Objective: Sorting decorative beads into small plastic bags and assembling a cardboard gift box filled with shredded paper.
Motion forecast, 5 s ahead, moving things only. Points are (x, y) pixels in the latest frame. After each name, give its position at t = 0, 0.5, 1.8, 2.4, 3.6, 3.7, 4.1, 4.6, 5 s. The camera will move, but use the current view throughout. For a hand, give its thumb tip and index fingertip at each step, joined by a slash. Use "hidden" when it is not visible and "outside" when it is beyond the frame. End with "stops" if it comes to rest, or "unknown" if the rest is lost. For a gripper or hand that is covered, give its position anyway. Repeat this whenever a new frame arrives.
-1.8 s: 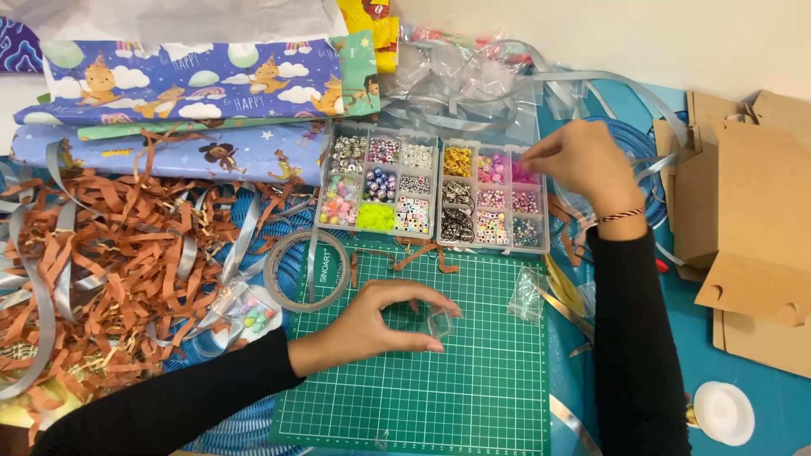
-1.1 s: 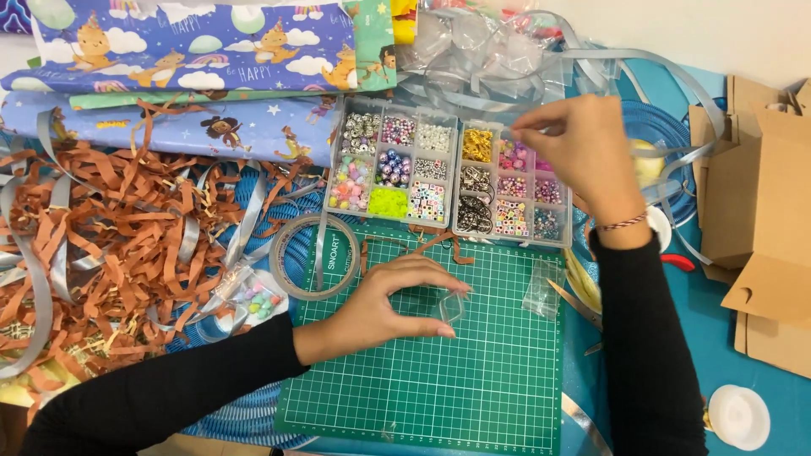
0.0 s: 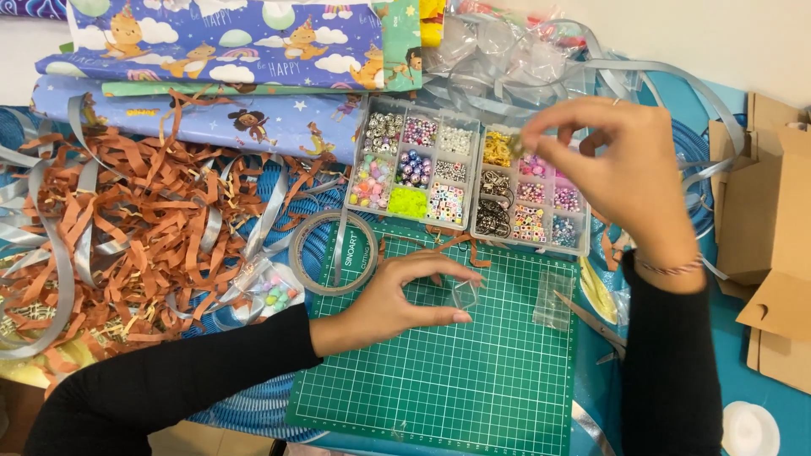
small gold charm: (517, 146) (471, 285) hidden hidden hidden hidden hidden hidden hidden
small gold charm: hidden hidden hidden hidden hidden hidden hidden (499, 146) (492, 200)
right hand: (524, 134)/(521, 140) (483, 283)/(467, 279) (501, 160)/(500, 140) (520, 149)/(511, 154) (498, 158)/(498, 141) (501, 157)/(498, 139) (505, 155)/(504, 140) (506, 156)/(498, 145) (517, 136)/(521, 142)

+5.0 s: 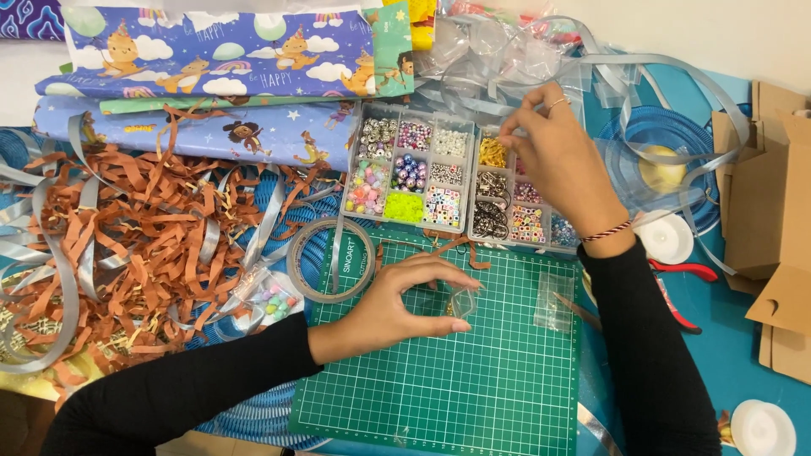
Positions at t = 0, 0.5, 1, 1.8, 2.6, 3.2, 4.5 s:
small gold charm: (486, 203) (474, 303) hidden hidden hidden hidden hidden
right hand: (510, 137)/(514, 143) (499, 291)/(491, 293) (517, 210)/(494, 197) (499, 152)/(494, 147) (496, 162)/(500, 159) (495, 161)/(504, 145) (534, 186)/(523, 174)

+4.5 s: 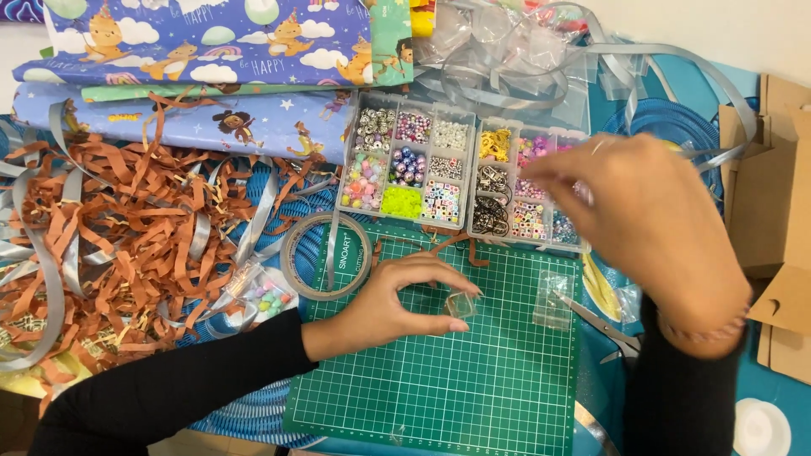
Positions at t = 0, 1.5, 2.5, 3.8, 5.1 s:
gold filigree teardrop charm: hidden (480, 264) (464, 289) (464, 282) (456, 299)
gold filigree teardrop charm: hidden (481, 271) (484, 301) (428, 344) (428, 344)
white shell charm: hidden (500, 279) (512, 299) (497, 150) hidden
left hand: (463, 329)/(475, 292) (462, 319)/(470, 280) stops
right hand: (538, 183)/(527, 170) (498, 269)/(484, 277) (504, 297)/(477, 293) (526, 142)/(511, 144) (481, 311)/(470, 310)

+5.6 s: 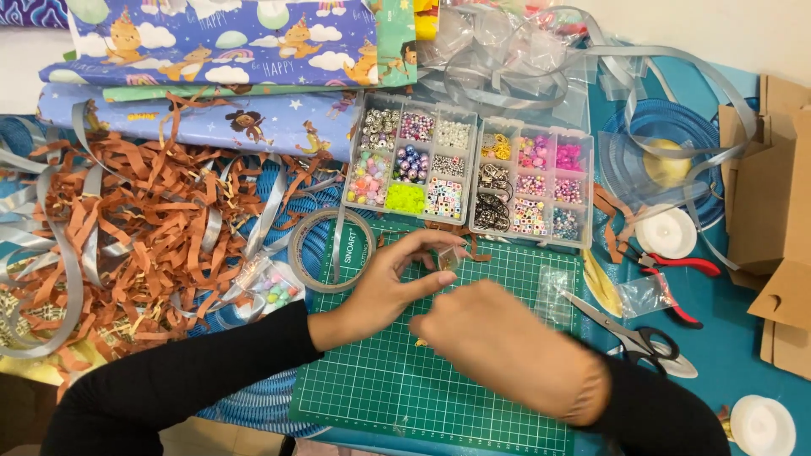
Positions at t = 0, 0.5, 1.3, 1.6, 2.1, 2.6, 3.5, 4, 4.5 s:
small clear zip bag: (447, 260) (451, 268) (456, 282) (453, 282) (445, 269) (437, 255) (456, 286) (451, 280) (445, 293)
gold filigree teardrop charm: (421, 341) (435, 321) (463, 281) (451, 281) hidden hidden hidden hidden hidden
left hand: (452, 274)/(461, 243) (453, 283)/(461, 247) (460, 303)/(466, 260) (460, 303)/(466, 260) (445, 274)/(454, 246) (441, 264)/(447, 245) (458, 305)/(465, 266) (454, 298)/(466, 259) (449, 275)/(465, 232)
right hand: (461, 326)/(454, 344) (472, 330)/(474, 324) (481, 282)/(460, 275) (489, 283)/(457, 260) (437, 297)/(434, 287) (442, 347)/(407, 321) (498, 331)/(484, 318) (468, 272)/(459, 273) (456, 282)/(470, 283)

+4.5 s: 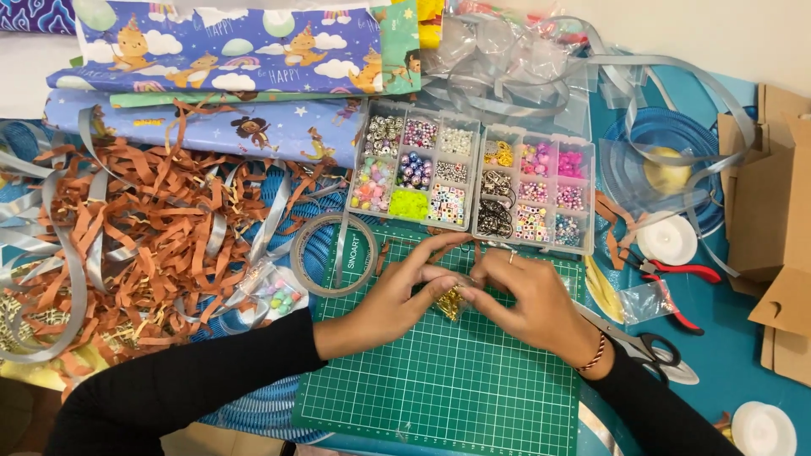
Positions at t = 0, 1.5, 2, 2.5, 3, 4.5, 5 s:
small clear zip bag: (449, 300) (462, 327) (460, 319) (460, 338) stops
small clear zip bag: (546, 313) (546, 313) (546, 313) (543, 294) (484, 295) (462, 309) (464, 316)
left hand: (453, 282)/(469, 240) (468, 307)/(461, 317) (460, 299)/(469, 279) (478, 353)/(487, 304) (466, 309)/(455, 313) (465, 310)/(462, 297) (475, 330)/(473, 294)
right hand: (460, 289)/(474, 290) (478, 302)/(474, 318) (597, 287)/(591, 279) (550, 286)/(567, 298) (505, 277)/(497, 260) (475, 307)/(474, 319) (478, 315)/(486, 332)

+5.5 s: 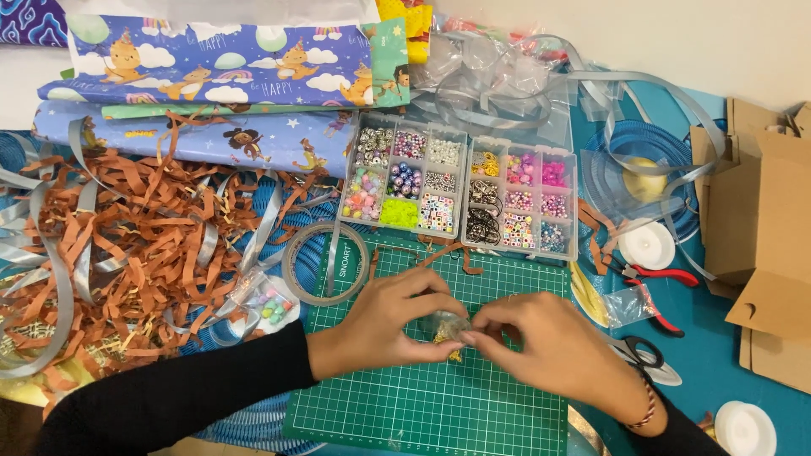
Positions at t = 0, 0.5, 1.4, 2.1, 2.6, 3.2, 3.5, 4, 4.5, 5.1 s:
small clear zip bag: (449, 326) (454, 333) (458, 321) (455, 303) (453, 299) stops
left hand: (462, 342)/(465, 315) (463, 364)/(472, 323) (462, 343)/(470, 301) (457, 325)/(461, 280) (456, 319)/(460, 275) stops
right hand: (465, 337)/(477, 352) (563, 225)/(556, 214) (527, 175)/(526, 165) (518, 170)/(518, 166) (469, 288)/(463, 275) (461, 301)/(443, 273) (506, 204)/(501, 197) (513, 171)/(512, 168) (513, 170)/(515, 165) (511, 179)/(509, 166)

